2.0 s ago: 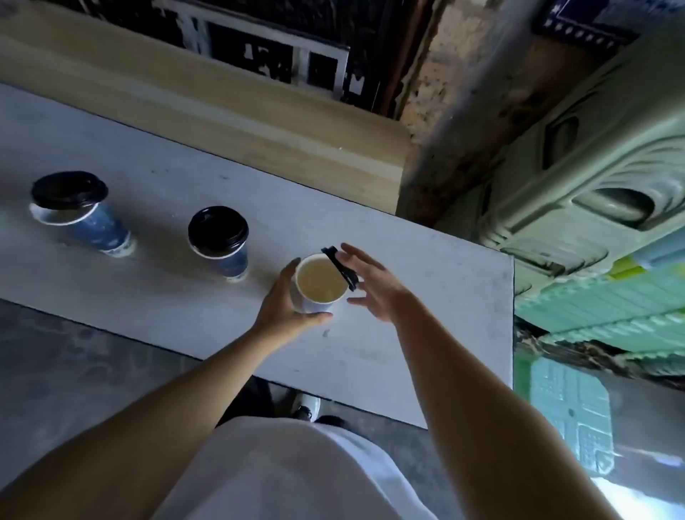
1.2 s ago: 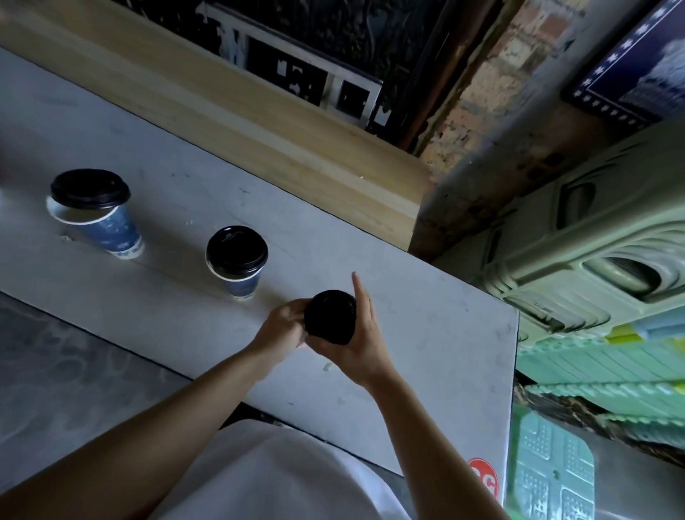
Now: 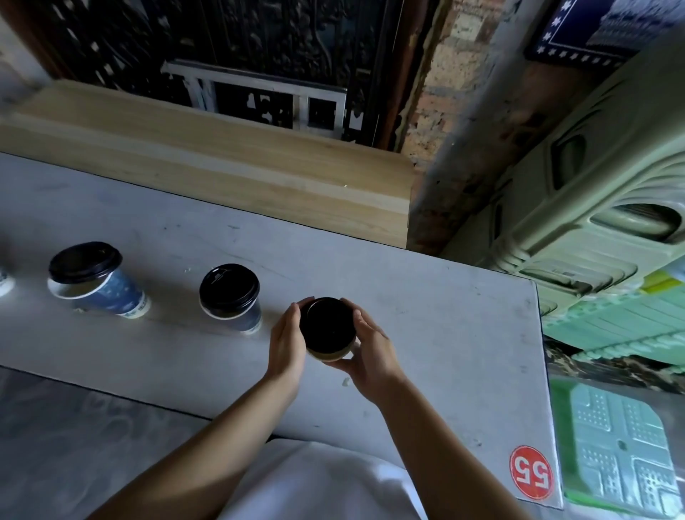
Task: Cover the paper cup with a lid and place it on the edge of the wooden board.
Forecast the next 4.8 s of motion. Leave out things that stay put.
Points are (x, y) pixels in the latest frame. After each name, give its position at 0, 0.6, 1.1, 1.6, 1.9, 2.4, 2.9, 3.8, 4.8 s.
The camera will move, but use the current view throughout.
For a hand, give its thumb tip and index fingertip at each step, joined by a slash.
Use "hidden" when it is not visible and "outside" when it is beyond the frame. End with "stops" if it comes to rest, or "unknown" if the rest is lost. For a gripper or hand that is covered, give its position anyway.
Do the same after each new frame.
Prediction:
blue and white paper cup: (329, 351) (337, 349) (345, 363) (350, 364) (351, 369) (364, 371) (380, 369) (371, 388) (415, 312)
black plastic cup lid: (327, 324) (341, 329) (350, 341) (347, 335) (354, 339) (370, 342) (381, 337) (377, 333) (379, 324)
left hand: (294, 305)/(316, 300) (312, 313)/(323, 315) (317, 325)/(332, 332) (318, 322)/(336, 323) (321, 319)/(334, 333) (337, 334)/(351, 334) (354, 334)/(371, 340) (343, 325)/(356, 333) (348, 366)/(318, 335)
right hand: (354, 313)/(339, 302) (367, 314)/(347, 308) (377, 326)/(355, 325) (376, 338)/(360, 328) (382, 331)/(360, 328) (401, 334)/(378, 327) (407, 338)/(391, 331) (402, 341)/(383, 350) (436, 322)/(415, 291)

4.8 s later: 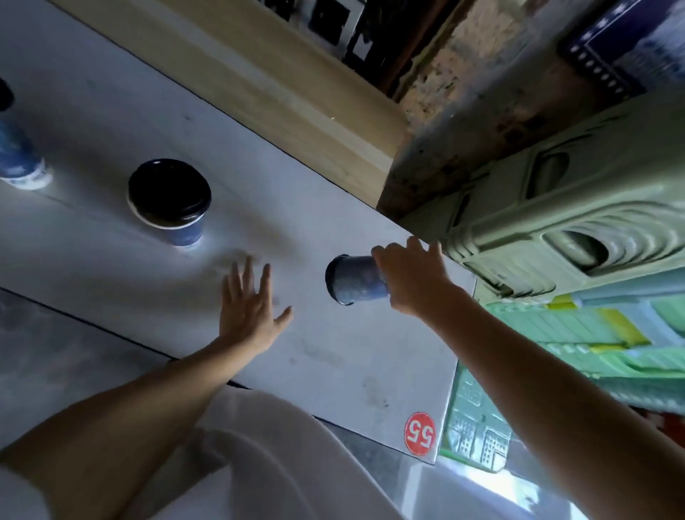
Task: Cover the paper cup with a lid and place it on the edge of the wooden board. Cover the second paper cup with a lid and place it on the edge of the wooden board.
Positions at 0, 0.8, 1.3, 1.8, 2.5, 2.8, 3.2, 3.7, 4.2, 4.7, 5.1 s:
blue and white paper cup: (375, 278) (353, 238) (350, 242) (350, 251) (346, 217) (368, 174) (360, 149) (341, 161) (347, 159) stops
black plastic cup lid: (335, 280) (317, 247) (314, 252) (309, 261) (325, 173) (396, 143) (388, 124) (362, 139) stops
left hand: (288, 311)/(263, 273) (283, 314)/(269, 276) (283, 313)/(270, 277) (282, 313)/(270, 278) (290, 294)/(274, 256) (295, 254)/(276, 220) (313, 228)/(294, 197) (313, 230)/(293, 198) (295, 252)/(285, 226) (147, 338)/(149, 306) (104, 289)/(101, 254)
right hand: (392, 292)/(381, 257) (371, 241)/(356, 207) (373, 245)/(359, 213) (372, 247)/(360, 223) (338, 244)/(356, 220) (342, 193)/(371, 180) (342, 159)/(366, 151) (332, 178)/(358, 161) (325, 275)/(331, 251) (240, 340)/(256, 308) (220, 314)/(235, 289)

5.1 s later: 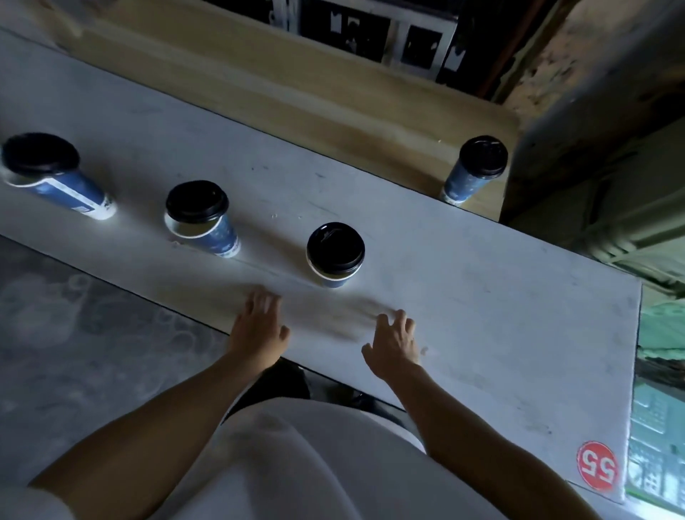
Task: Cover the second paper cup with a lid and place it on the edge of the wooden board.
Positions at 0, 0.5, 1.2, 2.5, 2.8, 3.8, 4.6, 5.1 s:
blue and white paper cup: (335, 277) (335, 277) (327, 272) (324, 276) stops
left hand: (282, 327)/(276, 299) (299, 296)/(290, 276) (333, 295)/(329, 232) (313, 220)/(317, 251) (312, 227)/(329, 243) (310, 225)/(326, 240) (306, 227)/(321, 220) (311, 219)/(318, 227)
right hand: (371, 342)/(379, 319) (341, 363)/(355, 329) (333, 249)/(355, 215) (362, 244)/(348, 243) (360, 246)/(349, 245) (362, 250)/(349, 248) (360, 247)/(348, 239) (360, 248)/(347, 239)

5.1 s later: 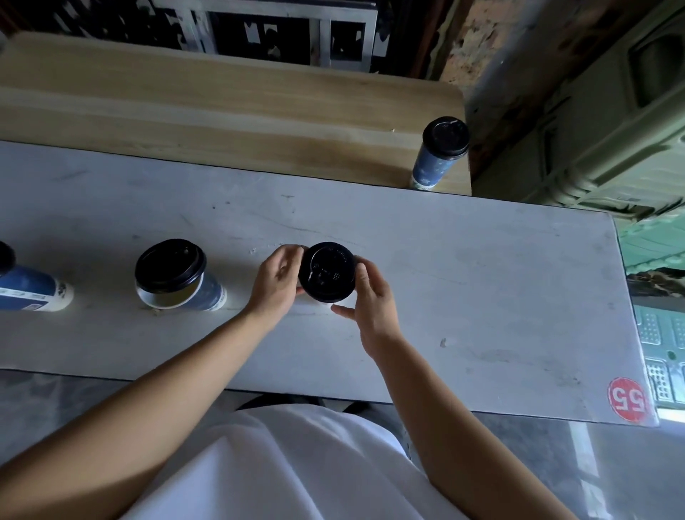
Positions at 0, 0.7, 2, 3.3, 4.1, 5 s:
blue and white paper cup: (324, 300) (328, 297) (340, 299) (368, 198) (382, 203) (337, 216)
black plastic cup lid: (327, 271) (329, 271) (320, 269) (326, 265) (336, 263) (330, 153)
left hand: (298, 249)/(307, 254) (297, 259)/(325, 240) (296, 264)/(309, 245) (318, 349)/(268, 326) (320, 347)/(269, 324) (342, 320)/(311, 283)
right hand: (359, 264)/(342, 259) (354, 269)/(342, 248) (330, 291)/(332, 242) (346, 244)/(326, 225) (373, 244)/(341, 227) (343, 211)/(326, 177)

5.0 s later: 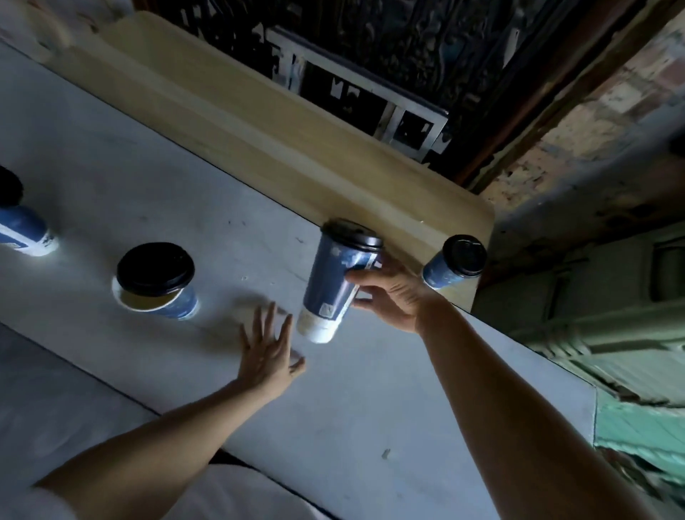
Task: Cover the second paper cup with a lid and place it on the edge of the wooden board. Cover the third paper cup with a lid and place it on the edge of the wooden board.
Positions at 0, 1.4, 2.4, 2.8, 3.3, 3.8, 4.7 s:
blue and white paper cup: (335, 286) (379, 231) (385, 229) stops
black plastic cup lid: (352, 234) (396, 208) stops
blue and white paper cup: (165, 299) (165, 299) (165, 299) (165, 299) (169, 299) (149, 296) (148, 304)
black plastic cup lid: (155, 268) (155, 268) (155, 268) (155, 268) (160, 268) (154, 280) (174, 286)
left hand: (299, 382)/(286, 331) (341, 323)/(335, 286) (185, 428)/(190, 385) (136, 363)/(123, 328) (149, 326)/(160, 256) (160, 317)/(174, 265) (139, 252)/(161, 268)
right hand: (341, 290)/(341, 249) (379, 242)/(414, 222) (294, 433)/(289, 404) (244, 358)/(245, 336) (132, 277)/(157, 238) (123, 300)/(149, 246) (192, 284)/(179, 279)

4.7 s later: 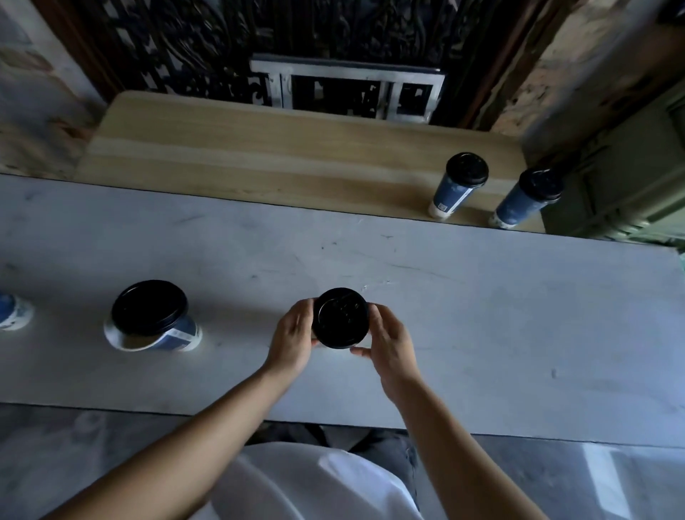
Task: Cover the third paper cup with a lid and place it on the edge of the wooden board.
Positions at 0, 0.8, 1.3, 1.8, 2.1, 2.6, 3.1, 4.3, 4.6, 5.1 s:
blue and white paper cup: (334, 341) (339, 340) (334, 336) (333, 331) (331, 327) (336, 324) (339, 322) (352, 333) (374, 340) (386, 252)
black plastic cup lid: (341, 317) (343, 318) (339, 311) (340, 306) (336, 300) (338, 297) (340, 293) (342, 305) (334, 316) (355, 274)
left hand: (307, 301)/(326, 307) (316, 295)/(323, 305) (307, 292)/(322, 295) (309, 286)/(315, 292) (306, 290)/(317, 287) (305, 282)/(310, 301) (311, 289)/(324, 269) (311, 310)/(319, 306) (326, 335)/(345, 337) (364, 390)/(286, 369)
right hand: (370, 306)/(354, 308) (374, 305)/(357, 309) (366, 306)/(355, 307) (368, 298)/(351, 294) (363, 286)/(350, 284) (368, 286)/(353, 283) (361, 279)/(348, 278) (368, 302)/(350, 288) (365, 358)/(352, 297) (401, 258)/(353, 239)

